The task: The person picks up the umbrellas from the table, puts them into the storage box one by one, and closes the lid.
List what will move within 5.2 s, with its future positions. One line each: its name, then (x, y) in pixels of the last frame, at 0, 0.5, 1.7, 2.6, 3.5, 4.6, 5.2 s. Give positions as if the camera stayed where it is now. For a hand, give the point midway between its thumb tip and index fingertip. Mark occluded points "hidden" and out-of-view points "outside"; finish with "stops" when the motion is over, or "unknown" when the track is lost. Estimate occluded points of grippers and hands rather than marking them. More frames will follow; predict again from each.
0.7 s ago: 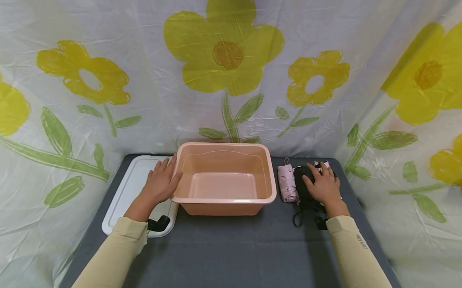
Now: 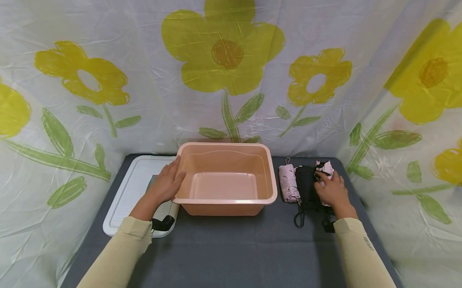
pink folded umbrella with black lining: (328, 183) (328, 183) (327, 183) (321, 174) (293, 161) (252, 163) (233, 166)
right hand: (313, 176) (313, 179) (316, 180) (311, 171) (284, 162) (247, 165) (230, 166)

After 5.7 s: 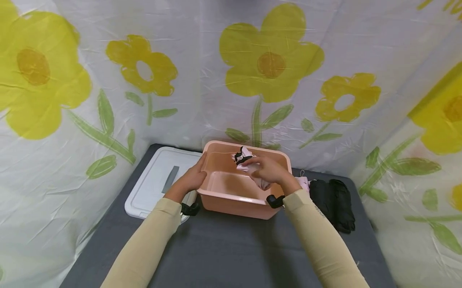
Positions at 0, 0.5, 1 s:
pink folded umbrella with black lining: (252, 168) (246, 169) (239, 170)
right hand: (243, 170) (236, 170) (229, 170)

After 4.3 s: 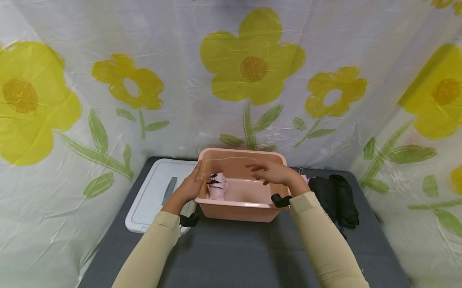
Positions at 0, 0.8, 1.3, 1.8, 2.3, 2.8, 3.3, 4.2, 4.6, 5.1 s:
right hand: (243, 169) (269, 171) (286, 174) (299, 177) (307, 182) (309, 185) (311, 188) (310, 191) (309, 190) (306, 191)

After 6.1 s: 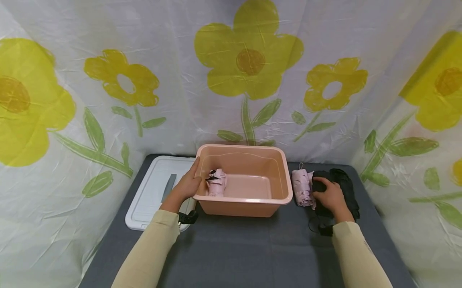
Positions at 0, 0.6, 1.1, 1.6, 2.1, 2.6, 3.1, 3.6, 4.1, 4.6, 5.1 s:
black folded umbrella: (322, 192) (317, 189) (312, 183) (307, 179) (302, 171) (293, 165) (278, 161) (264, 159) (252, 161) (245, 166) (242, 171)
right hand: (310, 185) (310, 179) (305, 173) (298, 169) (294, 162) (283, 158) (267, 155) (252, 155) (239, 158) (233, 165) (229, 169)

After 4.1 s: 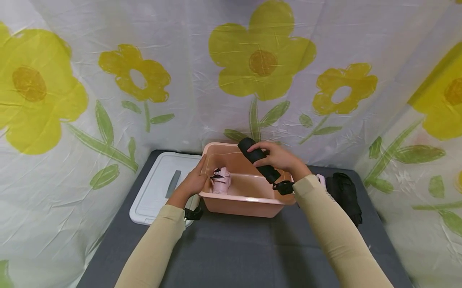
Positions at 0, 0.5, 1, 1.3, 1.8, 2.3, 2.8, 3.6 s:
black folded umbrella: (259, 161) (252, 166) (248, 170) (248, 173) (245, 176) (245, 179) (235, 185) (235, 184)
right hand: (246, 158) (240, 164) (235, 168) (234, 170) (232, 173) (232, 176) (232, 172) (232, 169)

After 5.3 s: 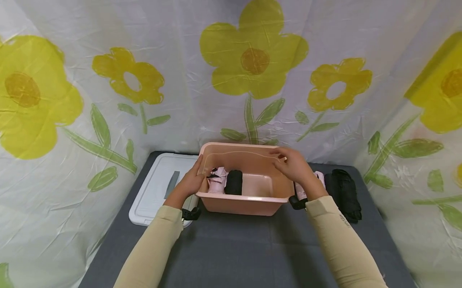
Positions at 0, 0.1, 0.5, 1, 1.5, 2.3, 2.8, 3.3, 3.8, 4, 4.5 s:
right hand: (265, 157) (267, 158) (282, 159) (290, 164) (293, 172) (294, 180) (293, 183) (287, 183) (288, 185) (288, 187) (293, 188)

